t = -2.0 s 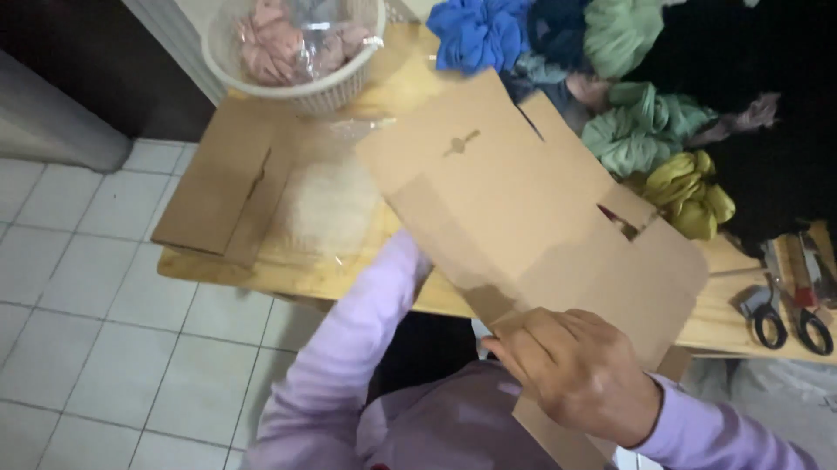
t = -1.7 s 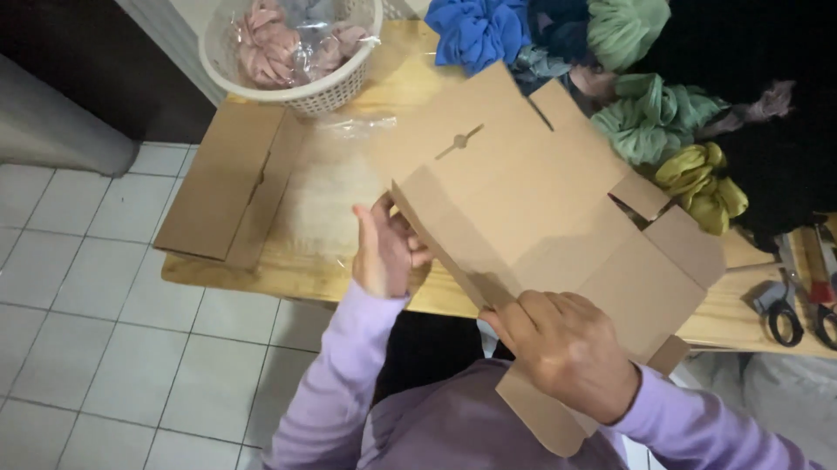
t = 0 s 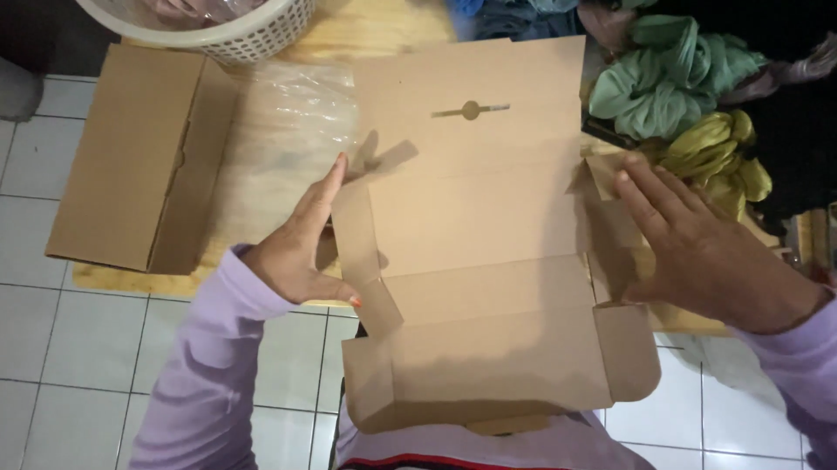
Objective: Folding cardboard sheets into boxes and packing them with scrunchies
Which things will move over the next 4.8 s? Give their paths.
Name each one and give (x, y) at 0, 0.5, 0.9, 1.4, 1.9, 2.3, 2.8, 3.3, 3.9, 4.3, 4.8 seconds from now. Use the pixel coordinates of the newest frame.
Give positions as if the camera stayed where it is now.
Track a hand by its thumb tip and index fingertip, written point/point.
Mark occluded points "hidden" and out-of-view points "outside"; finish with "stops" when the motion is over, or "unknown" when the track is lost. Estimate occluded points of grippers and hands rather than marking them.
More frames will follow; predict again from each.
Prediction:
die-cut cardboard box blank: (487, 242) (484, 246) (484, 247) (488, 253) (488, 251) (485, 260) (490, 255) (498, 253) (498, 258) (505, 273) (504, 281)
left hand: (357, 302)/(338, 164) (364, 316)/(354, 177) (373, 297)/(376, 228) (390, 282)/(380, 168) (429, 282)/(388, 164) (404, 212)/(386, 175) (390, 157)/(375, 109) (381, 161)/(356, 96) (378, 167)/(390, 95) (419, 154)/(400, 141) (433, 173)/(416, 162)
right hand: (629, 303)/(621, 176) (627, 313)/(605, 187) (630, 298)/(617, 182) (584, 205)/(593, 172) (550, 202)/(562, 190) (541, 195)/(556, 196) (546, 187)/(550, 184) (563, 176)/(559, 169) (583, 178)/(570, 157) (588, 256)/(568, 158) (576, 214)/(578, 152)

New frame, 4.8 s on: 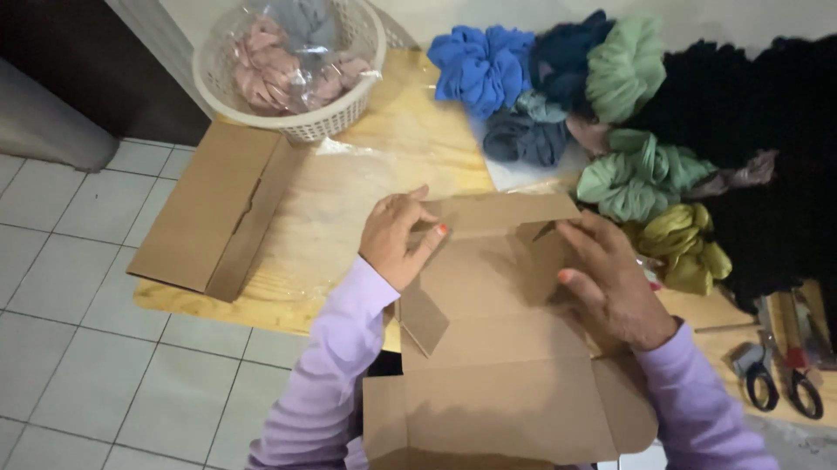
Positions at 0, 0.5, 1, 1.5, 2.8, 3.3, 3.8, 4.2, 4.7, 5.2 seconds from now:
die-cut cardboard box blank: (500, 329) (498, 322) (503, 333) (495, 344) (496, 335) (495, 320) (500, 322) (499, 320) stops
left hand: (444, 233)/(430, 224) (439, 234)/(433, 224) (451, 240)/(436, 224) (449, 248)/(441, 208) (391, 343)/(413, 236) (425, 300)/(417, 224) (425, 301)/(418, 229) (417, 246)/(413, 193) (425, 231)/(420, 192) (456, 219)/(453, 205)
right hand: (561, 274)/(561, 224) (578, 226)/(584, 214) (554, 242)/(565, 195) (557, 249)/(559, 205) (554, 304)/(554, 299) (542, 297)/(546, 253) (536, 223)/(542, 177) (526, 229)/(532, 192) (532, 224)/(539, 187) (545, 206)/(555, 207)

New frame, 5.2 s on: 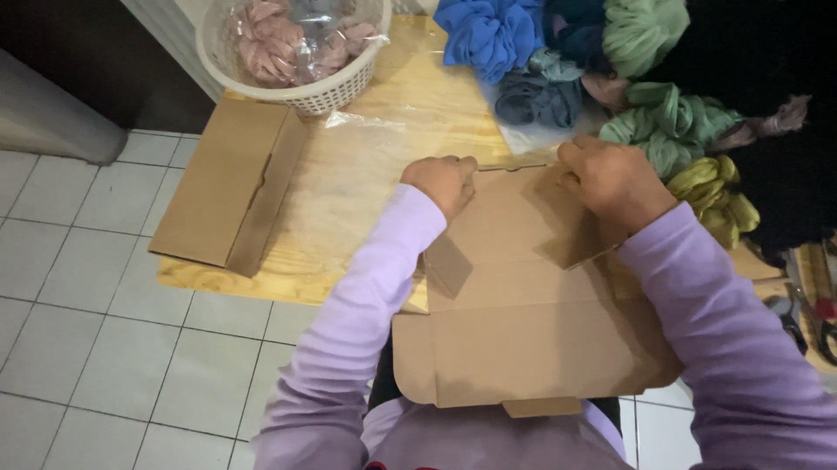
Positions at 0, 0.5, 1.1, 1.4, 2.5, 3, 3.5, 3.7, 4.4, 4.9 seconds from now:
die-cut cardboard box blank: (523, 282) (523, 278) (530, 282) (538, 263) (556, 266) (588, 244) (603, 207) (604, 217) (561, 227) (558, 223)
left hand: (471, 186)/(467, 172) (468, 181)/(464, 176) (470, 182)/(466, 175) (472, 185)/(466, 177) (442, 275)/(461, 243) (493, 285)/(495, 239) (499, 201)/(502, 161) (501, 213)/(496, 189) (461, 196)/(394, 152) (459, 186)/(445, 165)
right hand: (563, 167)/(573, 168) (626, 269)/(605, 219) (540, 431)/(505, 350) (580, 375)/(553, 351) (663, 279)/(645, 250) (663, 222)/(665, 136) (672, 141)/(645, 102) (685, 140)/(650, 105) (633, 138)/(580, 116) (641, 157)/(650, 110)

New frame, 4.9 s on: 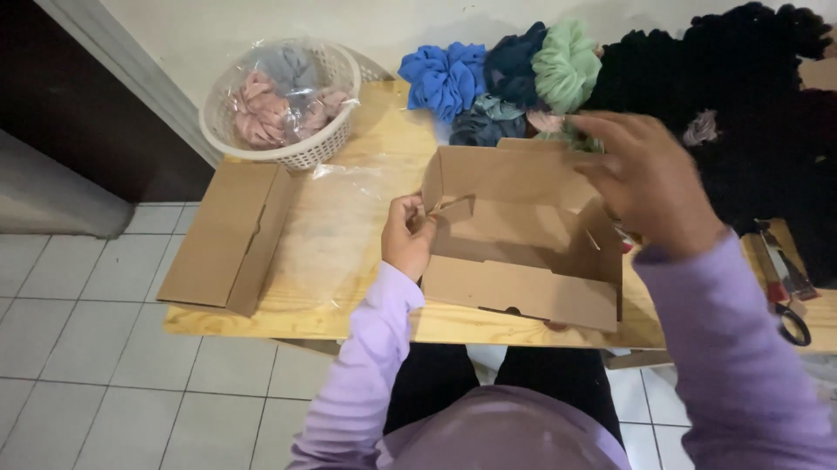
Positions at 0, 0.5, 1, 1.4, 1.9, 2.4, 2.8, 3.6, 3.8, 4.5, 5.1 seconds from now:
die-cut cardboard box blank: (523, 238) (525, 239) (516, 266) (518, 264) (511, 253) (511, 242) (511, 236) (513, 221) stops
left hand: (436, 217)/(422, 200) (428, 229)/(416, 209) (433, 233)/(412, 207) (420, 233)/(413, 214) (416, 232)/(412, 216) (417, 232)/(412, 212) (420, 237)/(407, 208) (464, 333)/(432, 268) (473, 338)/(450, 274) (466, 328)/(440, 269) (460, 321)/(455, 282)
right hand: (577, 171)/(576, 134) (599, 239)/(600, 223) (581, 237)/(579, 231) (610, 259)/(599, 224) (562, 349)/(564, 323) (542, 332)/(539, 289) (538, 329)/(531, 283) (547, 327)/(539, 268) (553, 338)/(530, 261) (558, 282)/(541, 283) (646, 327)/(624, 313)

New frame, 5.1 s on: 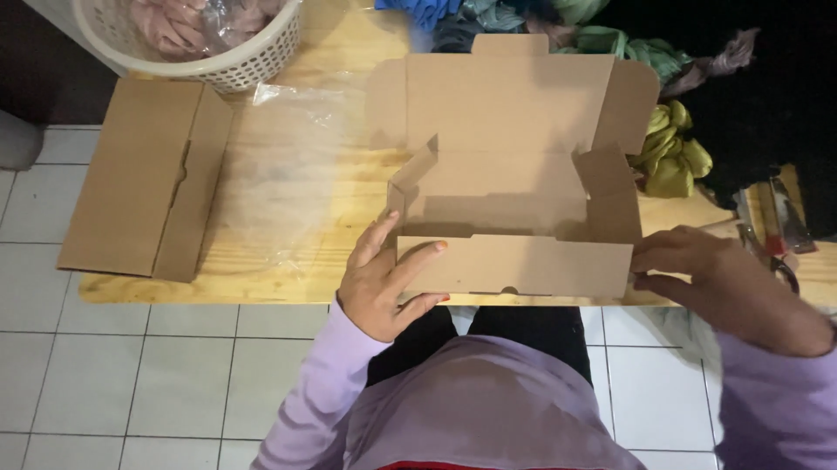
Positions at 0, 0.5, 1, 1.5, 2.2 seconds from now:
die-cut cardboard box blank: (513, 176) (505, 171) (502, 165) (489, 176) (481, 179)
left hand: (444, 292)/(439, 246) (455, 289)/(443, 240) (455, 280)/(436, 270) (438, 294)/(421, 228) (434, 305)/(415, 240)
right hand: (643, 289)/(621, 274) (600, 310)/(605, 243) (571, 283)/(567, 269) (562, 290)/(582, 287) (584, 199)/(584, 147)

